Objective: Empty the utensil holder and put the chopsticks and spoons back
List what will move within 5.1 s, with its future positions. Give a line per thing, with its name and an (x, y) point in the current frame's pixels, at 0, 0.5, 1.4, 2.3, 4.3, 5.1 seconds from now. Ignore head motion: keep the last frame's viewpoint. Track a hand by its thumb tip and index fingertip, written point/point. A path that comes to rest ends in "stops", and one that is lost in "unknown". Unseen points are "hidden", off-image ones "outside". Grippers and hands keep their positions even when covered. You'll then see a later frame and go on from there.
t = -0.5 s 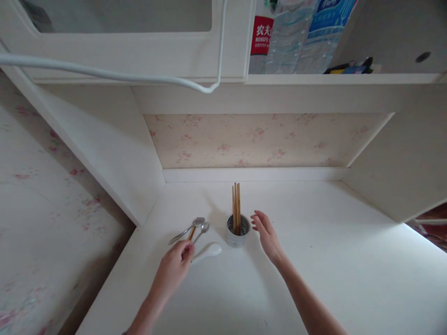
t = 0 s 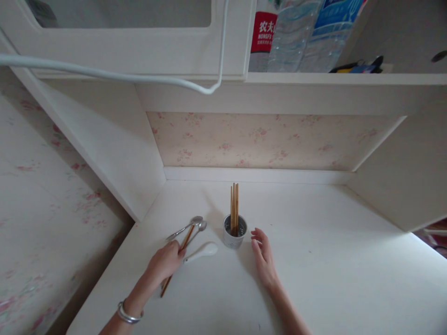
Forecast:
wooden chopstick: (178, 258) (194, 237) (224, 198) (231, 208) hidden hidden
wooden chopstick: (175, 263) (175, 263) hidden hidden (205, 240) (244, 201)
right hand: (254, 242)/(254, 231) (255, 241)/(252, 233) (259, 238)/(252, 235) (259, 237)/(252, 235) (211, 261)/(198, 262) (241, 207)/(239, 207)

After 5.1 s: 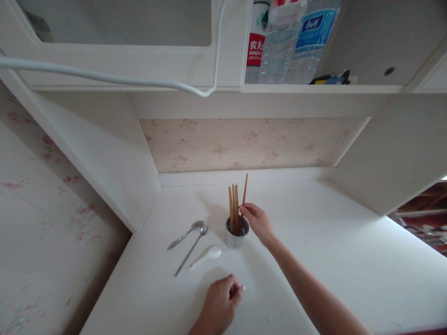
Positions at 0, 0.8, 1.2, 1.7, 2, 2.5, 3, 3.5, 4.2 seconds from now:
long round-bowled metal spoon: (192, 248) (192, 248) (192, 248) (199, 238) (203, 235) (215, 204) (228, 215) (230, 216) (229, 220)
left hand: (241, 287)/(240, 297) (241, 287)/(240, 298) (242, 286)/(240, 297) (197, 240)/(196, 242) (201, 237)/(201, 242) (217, 195)/(214, 198) (232, 210)/(229, 213) (233, 214)/(231, 216) (233, 220)/(226, 221)
right hand: (242, 206)/(239, 208) (240, 211)/(236, 212) (249, 214)/(244, 212) (263, 240)/(259, 241) stops

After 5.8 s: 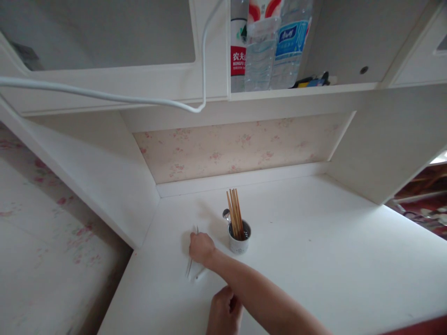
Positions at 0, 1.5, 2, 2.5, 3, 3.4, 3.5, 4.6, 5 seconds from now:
long round-bowled metal spoon: (230, 223) (230, 223) (230, 223) (230, 223) (230, 223) (230, 223) (230, 223) (230, 223) (252, 196)
oval metal spoon: (193, 251) (245, 223) (245, 222) (245, 222) (245, 222) (245, 222) (245, 222) (245, 222) (268, 204)
white ceramic spoon: (201, 272) (201, 272) (221, 259) (224, 239) (243, 218) (243, 227) (243, 227) (240, 232) (260, 212)
metal utensil holder cup: (239, 238) (239, 238) (239, 238) (239, 238) (239, 238) (239, 238) (239, 238) (240, 238) (259, 216)
left hand: (240, 298)/(242, 305) (244, 292)/(243, 310) (213, 267)/(216, 261) (212, 244)/(214, 250) (238, 215)/(235, 221) (239, 226)/(236, 230) (239, 226)/(236, 230) (232, 262)/(224, 276) (232, 262)/(224, 278)
right hand: (194, 246)/(193, 241) (245, 225)/(245, 217) (259, 242)/(258, 239) (264, 239)/(257, 243) (265, 239)/(259, 245) (265, 238)/(259, 245) (264, 238)/(259, 245) (238, 248)/(247, 222) (252, 223)/(261, 210)

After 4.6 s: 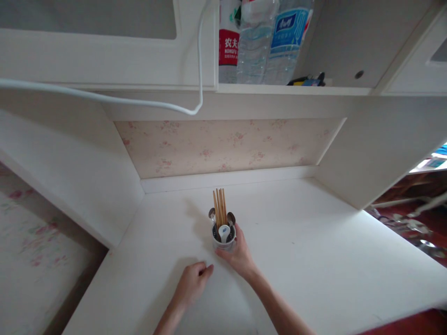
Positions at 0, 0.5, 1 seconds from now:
long round-bowled metal spoon: (214, 221) (239, 197) hidden
oval metal spoon: (230, 222) (254, 205) hidden
white ceramic spoon: (224, 234) (246, 214) hidden
metal utensil holder cup: (224, 239) (246, 217) hidden
right hand: (220, 251)/(233, 223) (237, 225)/(247, 211) unknown

